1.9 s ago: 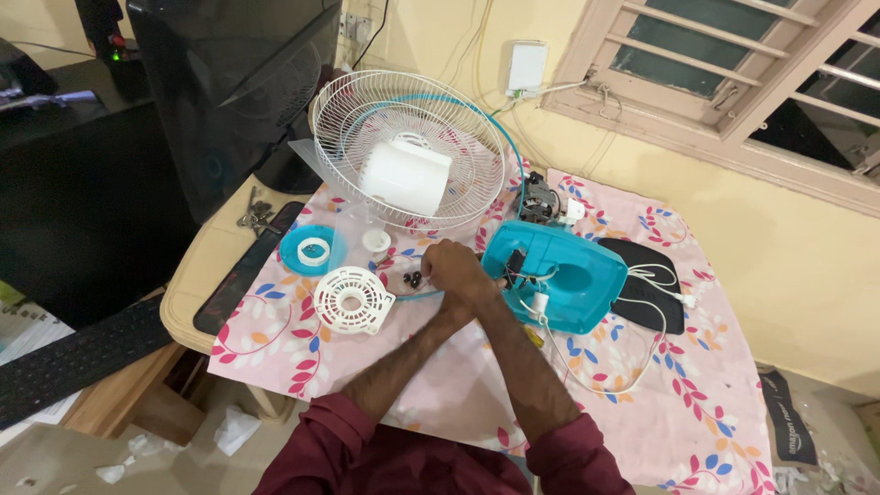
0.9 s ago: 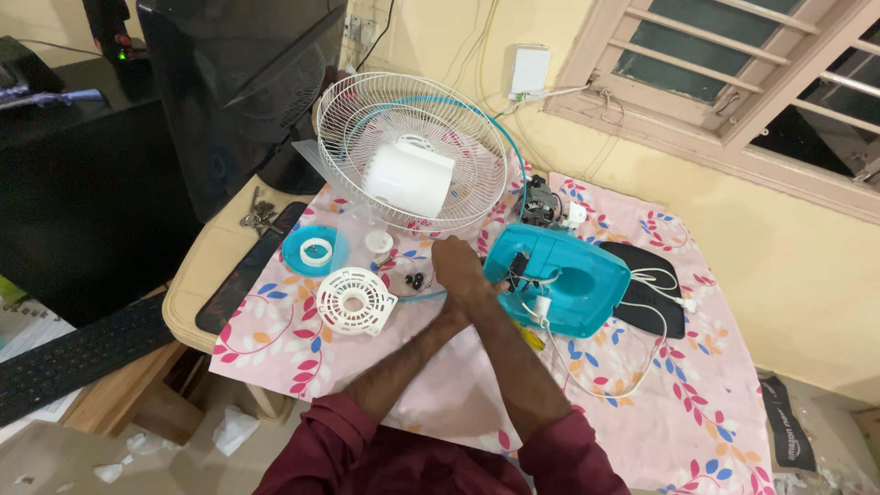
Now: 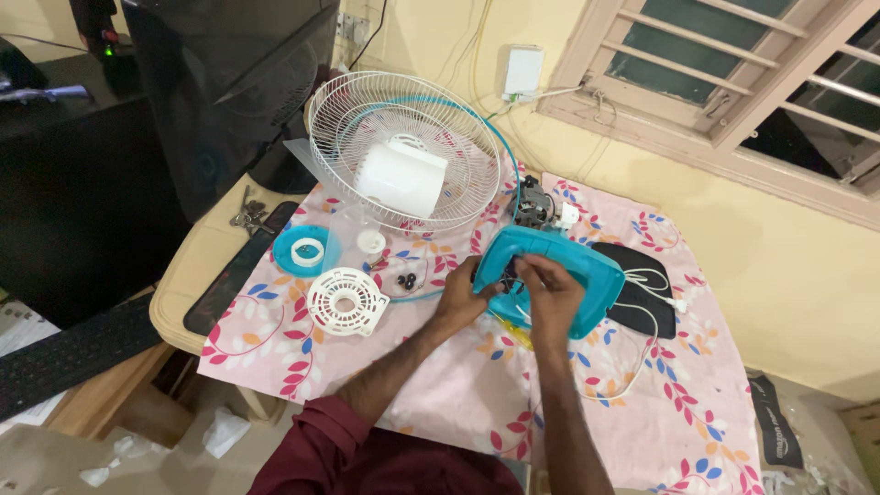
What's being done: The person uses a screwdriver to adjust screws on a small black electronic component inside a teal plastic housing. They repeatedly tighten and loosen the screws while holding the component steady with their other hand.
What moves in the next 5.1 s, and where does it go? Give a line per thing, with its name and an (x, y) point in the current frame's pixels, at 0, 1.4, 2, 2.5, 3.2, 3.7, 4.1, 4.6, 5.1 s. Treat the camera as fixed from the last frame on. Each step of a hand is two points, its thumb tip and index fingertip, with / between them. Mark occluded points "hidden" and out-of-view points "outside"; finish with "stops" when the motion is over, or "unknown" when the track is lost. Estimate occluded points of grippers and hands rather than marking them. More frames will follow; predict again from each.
right hand: (519, 265)/(524, 257) (523, 259)/(535, 236) (519, 256)/(525, 250) (516, 256)/(522, 260) (520, 250)/(528, 259) (513, 250)/(522, 260) (519, 250)/(526, 257) (555, 262)/(557, 263) (532, 277)/(535, 262)

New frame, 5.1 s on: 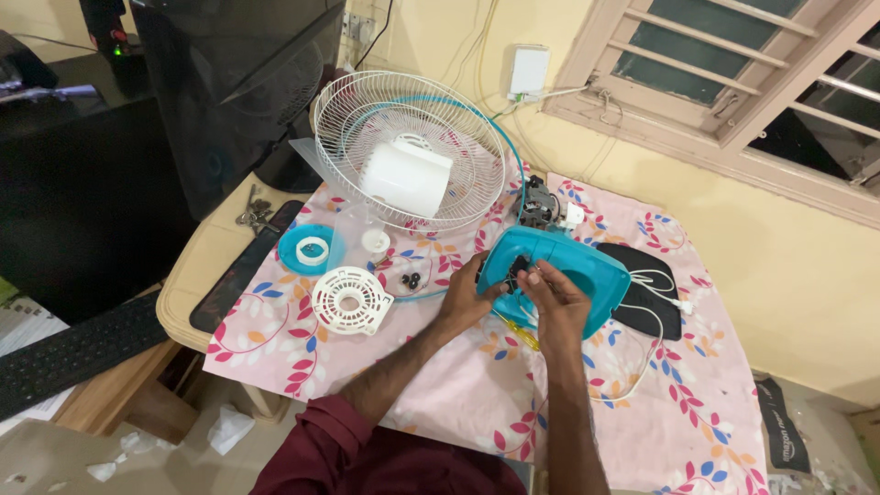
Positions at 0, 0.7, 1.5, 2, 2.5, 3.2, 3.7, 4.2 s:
right hand: (536, 278)/(539, 264) (427, 306)/(423, 297) (430, 284)/(427, 278) (430, 281)/(429, 279) (506, 275)/(506, 268) (529, 288)/(534, 274) (531, 271)/(534, 262) (530, 265)/(533, 258)

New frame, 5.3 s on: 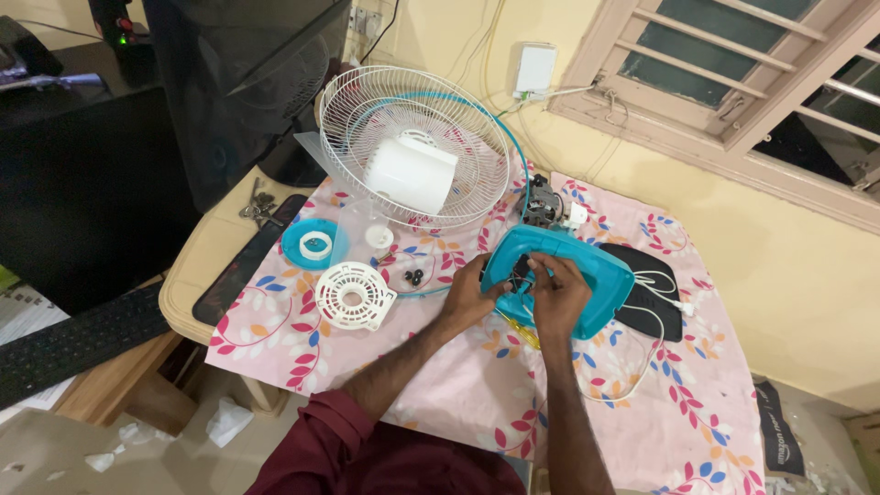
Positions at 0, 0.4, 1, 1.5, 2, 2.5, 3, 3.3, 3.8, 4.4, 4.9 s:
right hand: (532, 261)/(535, 253) (527, 257)/(532, 253) (525, 253)/(532, 268) (530, 251)/(532, 271) (522, 261)/(536, 264) (525, 254)/(530, 265) (519, 257)/(526, 276) (522, 258)/(534, 260) stops

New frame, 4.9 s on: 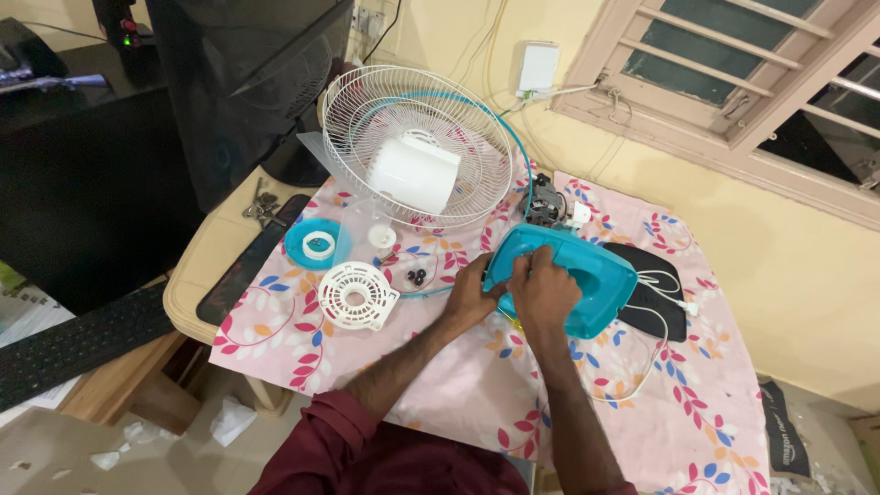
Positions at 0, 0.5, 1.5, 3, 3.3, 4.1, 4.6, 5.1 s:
teal plastic fan base housing: (573, 276) (570, 279) (565, 278) (564, 272) (564, 272) (550, 269) stops
left hand: (508, 285)/(500, 258) (509, 287)/(496, 258) (412, 275)/(415, 279) (504, 292)/(501, 297) (511, 301)/(502, 313) (511, 293)/(507, 294) (503, 288)/(500, 291) (498, 287)/(497, 285)
right hand: (526, 253)/(535, 266) (526, 259)/(530, 275) (523, 267)/(528, 274) (512, 298)/(512, 288) (554, 288)/(561, 276) (600, 295)/(610, 278) stops

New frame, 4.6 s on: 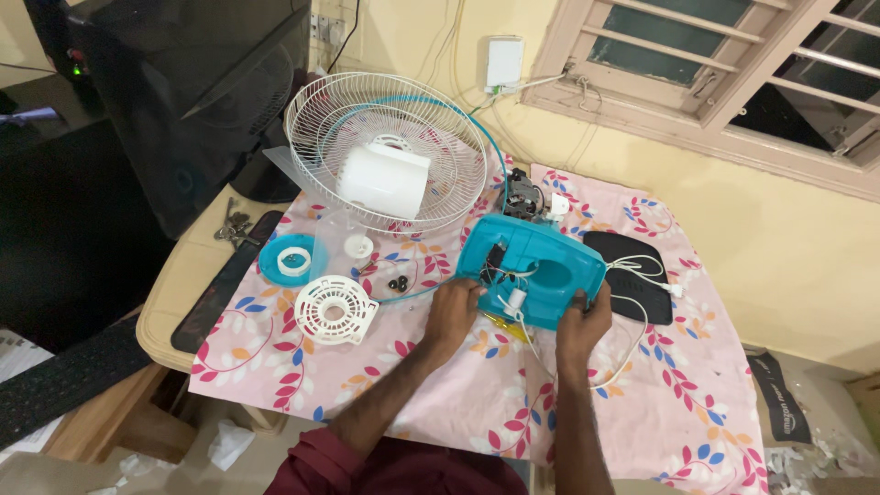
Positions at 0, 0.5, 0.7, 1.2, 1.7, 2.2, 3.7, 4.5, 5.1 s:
left hand: (481, 289)/(478, 293) (476, 288)/(475, 286) (474, 290)/(473, 285) (467, 295)/(471, 285) (467, 296)/(471, 285) (476, 288)/(474, 282) (474, 287)/(481, 277) (477, 278)/(460, 249) (490, 280)/(472, 247)
right hand: (580, 290)/(588, 271) (580, 290)/(589, 271) (580, 290)/(589, 270) (579, 289)/(588, 273) (579, 290)/(588, 273) (577, 289)/(588, 273) (489, 292)/(485, 278) (499, 292)/(481, 279) (495, 296)/(502, 297)

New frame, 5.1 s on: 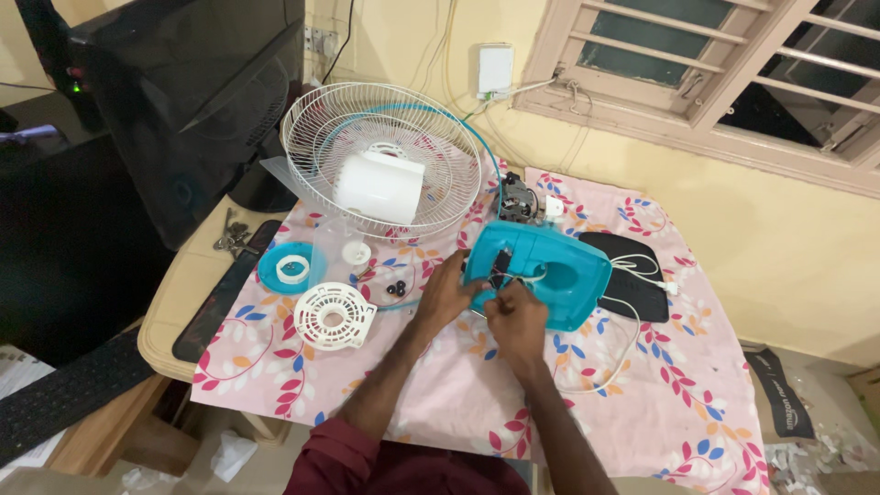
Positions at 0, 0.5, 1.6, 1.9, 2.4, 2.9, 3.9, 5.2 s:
left hand: (488, 283)/(469, 251) (489, 293)/(470, 268) stops
right hand: (493, 299)/(500, 299) (494, 309)/(495, 303) (495, 302)/(500, 299) (493, 304)/(500, 305) (493, 301)/(495, 306) (496, 302)/(498, 301) (495, 299)/(497, 305) (505, 338)/(511, 327)

